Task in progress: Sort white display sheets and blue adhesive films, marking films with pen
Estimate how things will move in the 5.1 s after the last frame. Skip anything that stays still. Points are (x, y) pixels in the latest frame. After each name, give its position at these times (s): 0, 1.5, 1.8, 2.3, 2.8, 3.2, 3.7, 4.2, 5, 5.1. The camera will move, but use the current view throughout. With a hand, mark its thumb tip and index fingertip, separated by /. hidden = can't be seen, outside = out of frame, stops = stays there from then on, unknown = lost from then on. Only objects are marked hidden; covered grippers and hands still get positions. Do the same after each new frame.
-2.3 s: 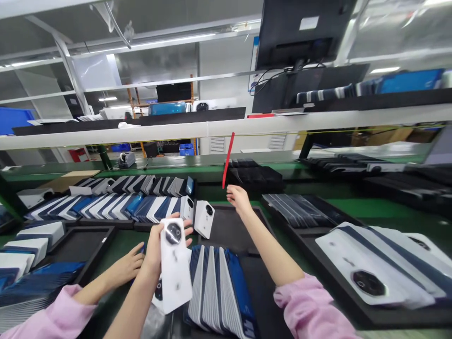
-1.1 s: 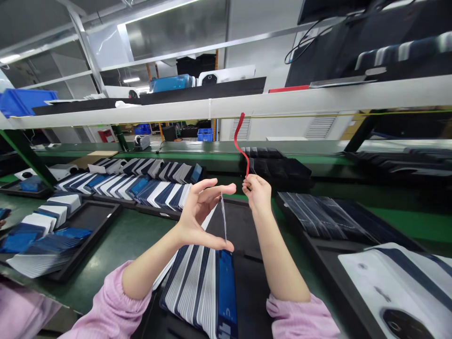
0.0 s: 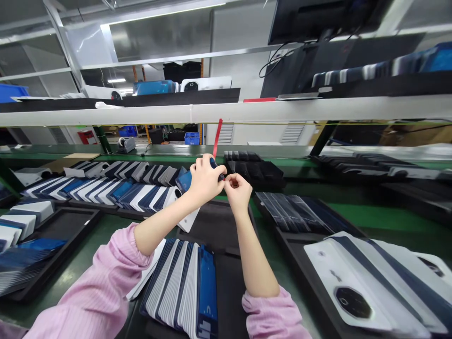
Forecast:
white phone back panel with blue inner film: (194, 177) (206, 177) (207, 178) (195, 178) (193, 177) (187, 182) (181, 186) (175, 195) (115, 250) (110, 250)
long red sticker strip: (217, 143) (217, 145) (217, 144) (216, 145) (215, 146) (218, 151) (221, 151) (211, 152) stops
small red sticker: hidden hidden hidden (227, 179) (234, 176) (231, 176) (227, 177) (223, 177) (144, 263) (132, 269)
left hand: (220, 179)/(223, 175) (223, 176)/(223, 177) (223, 176)/(225, 173) (225, 177)/(224, 179) (214, 182)/(217, 184) (205, 188)/(215, 184) (206, 192)/(219, 192) (198, 204)/(214, 197) (142, 273)/(60, 225) (146, 265)/(58, 226)
right hand: (225, 182)/(225, 184) (231, 177)/(229, 178) (230, 179)/(228, 181) (228, 180)/(227, 182) (234, 173)/(237, 176) (226, 177)/(236, 170) (224, 174)/(218, 179) (225, 176)/(222, 178) (138, 259)/(154, 235) (129, 261)/(144, 237)

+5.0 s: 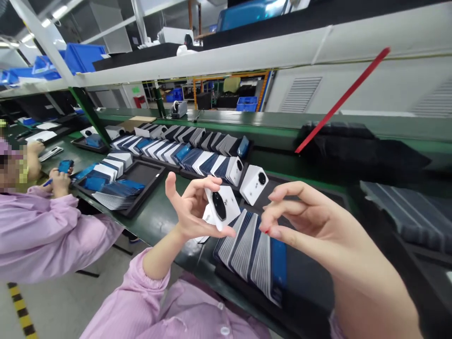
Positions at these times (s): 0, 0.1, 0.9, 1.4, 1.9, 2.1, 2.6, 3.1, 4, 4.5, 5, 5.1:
white phone back panel with blue inner film: (222, 207) (216, 206) (197, 218) (197, 236) (197, 238) (197, 237) (194, 240) (192, 235) (190, 228) (203, 239) (203, 239) (196, 229)
small red sticker: (266, 230) (252, 231) (219, 208) (226, 221) (222, 234) (219, 235) (218, 236) (220, 233) (210, 195) (207, 196) (210, 195) (210, 194)
left hand: (247, 235)/(172, 173) (245, 228)/(173, 173) (221, 238)/(196, 187) (212, 278)/(216, 211) (207, 277)/(214, 211) (207, 276)/(213, 211) (199, 289)/(211, 212) (208, 273)/(207, 208) (191, 264)/(186, 191) (215, 284)/(200, 202) (216, 279)/(199, 206) (212, 263)/(190, 203)
right hand: (264, 224)/(272, 204) (251, 223)/(258, 203) (213, 222)/(215, 236) (225, 231)/(229, 229) (220, 229)/(226, 226) (217, 228)/(224, 231) (214, 230)/(219, 237) (218, 228)/(223, 229) (195, 259)/(198, 212) (200, 243)/(195, 208) (200, 241)/(196, 210) (201, 235)/(196, 214)

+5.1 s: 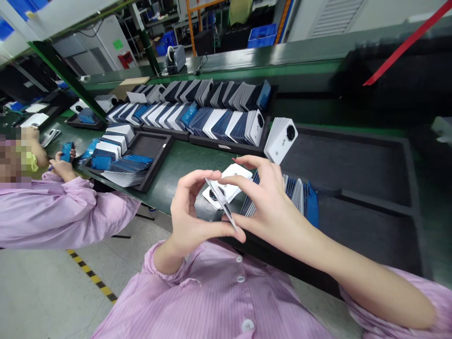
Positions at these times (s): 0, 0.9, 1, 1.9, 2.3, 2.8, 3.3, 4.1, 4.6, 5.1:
white phone back panel with blue inner film: (222, 203) (245, 235) (247, 235) (235, 180) (241, 179) (241, 179) (244, 166) (291, 143) (365, 139) outside
stack of white and blue phone back panels: (232, 183) (232, 183) (232, 183) (232, 183) (232, 183) (232, 183) (232, 183) (231, 182) (230, 183) (232, 199)
small red sticker: (234, 159) (232, 168) (232, 167) (262, 139) (266, 142) (263, 143) (262, 150) (328, 96) outside hidden
left hand: (251, 243)/(214, 175) (271, 271)/(266, 205) (271, 269)/(267, 205) (279, 199)/(249, 142) (285, 196)/(253, 142) (286, 201)/(251, 144) (266, 184)/(229, 138) (225, 206)/(215, 180) (226, 210)/(218, 182) (225, 227)/(224, 182)
right hand: (226, 207)/(219, 186) (237, 198)/(234, 210) (237, 198)/(233, 209) (250, 182)/(244, 148) (251, 186)/(243, 155) (254, 188)/(243, 158) (244, 201)/(246, 170) (310, 121)/(302, 125) (409, 132)/(368, 141) unknown

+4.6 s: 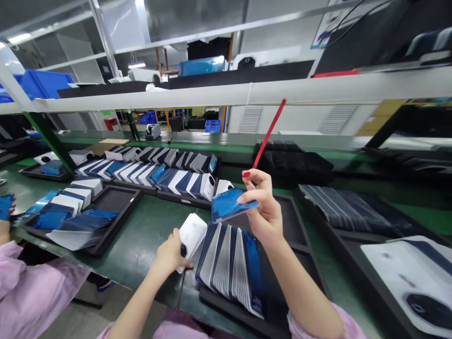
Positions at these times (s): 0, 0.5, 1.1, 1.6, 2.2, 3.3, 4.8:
white phone back panel with blue inner film: (233, 204) (251, 215) (250, 213) (246, 202) (230, 210) (267, 236) (260, 251)
stack of white and blue phone back panels: (191, 237) (192, 254) (196, 255) (189, 240) (210, 201) (255, 232) (252, 246)
small red sticker: (246, 174) (269, 178) (267, 177) (252, 172) (231, 183) (270, 194) (260, 195)
left hand: (187, 268)/(180, 236) (184, 290)/(184, 236) (195, 296)/(200, 259) (192, 239)/(188, 238) (207, 188)/(215, 194) (262, 262)/(262, 218) (260, 264)/(272, 222)
right hand: (243, 202)/(235, 205) (260, 215)/(253, 218) (262, 210)/(252, 214) (256, 189)/(248, 192) (230, 198)/(232, 192) (256, 276)/(253, 207) (246, 287)/(244, 212)

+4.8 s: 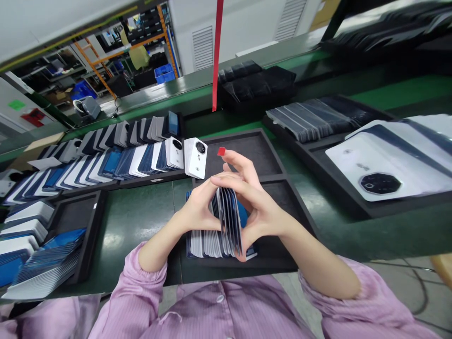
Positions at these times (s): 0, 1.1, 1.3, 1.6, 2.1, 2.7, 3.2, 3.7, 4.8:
white phone back panel with blue inner film: (237, 221) (224, 192) (223, 188) (227, 187) (231, 184) (228, 172) (226, 168) (225, 172) (269, 138)
stack of white and blue phone back panels: (227, 220) (212, 195) (212, 191) (216, 190) (217, 191) (215, 186) (216, 183) (209, 186) (188, 194)
small red sticker: (221, 151) (259, 177) (250, 192) (251, 194) (241, 194) (239, 181) (238, 177) (232, 176) hidden
left hand: (242, 227)/(243, 180) (226, 209)/(207, 174) (223, 201)/(206, 170) (221, 195)/(210, 168) (215, 187)/(214, 170) (204, 178)/(210, 167) (199, 176)/(208, 168) (210, 190)/(201, 165) (180, 180)/(192, 166)
right hand: (232, 269)/(206, 183) (261, 180)/(264, 151) (248, 190)/(252, 182) (249, 190)/(251, 195) (243, 191)/(253, 178) (243, 179)/(243, 186) (235, 176)/(240, 184) (236, 200)/(223, 162) (272, 125)/(259, 105)

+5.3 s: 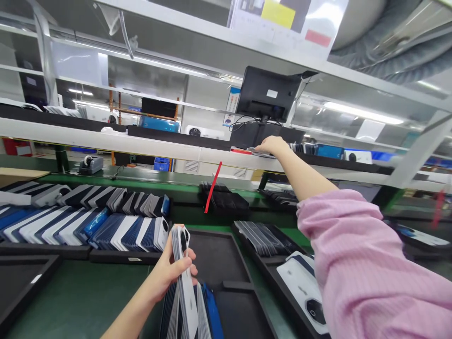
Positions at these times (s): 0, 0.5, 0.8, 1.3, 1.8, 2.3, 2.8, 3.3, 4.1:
stack of white and blue phone back panels: (184, 278) (183, 271) (195, 274) (201, 278) (202, 277) (217, 311) (216, 309) (200, 258) (203, 270)
left hand: (192, 256)/(179, 226) (197, 264)/(182, 230) (214, 289)/(194, 238) (219, 299)/(196, 240) (220, 294)/(199, 241) (229, 338)/(221, 262) outside/(224, 267) (220, 303)/(194, 243) (218, 301)/(197, 243)

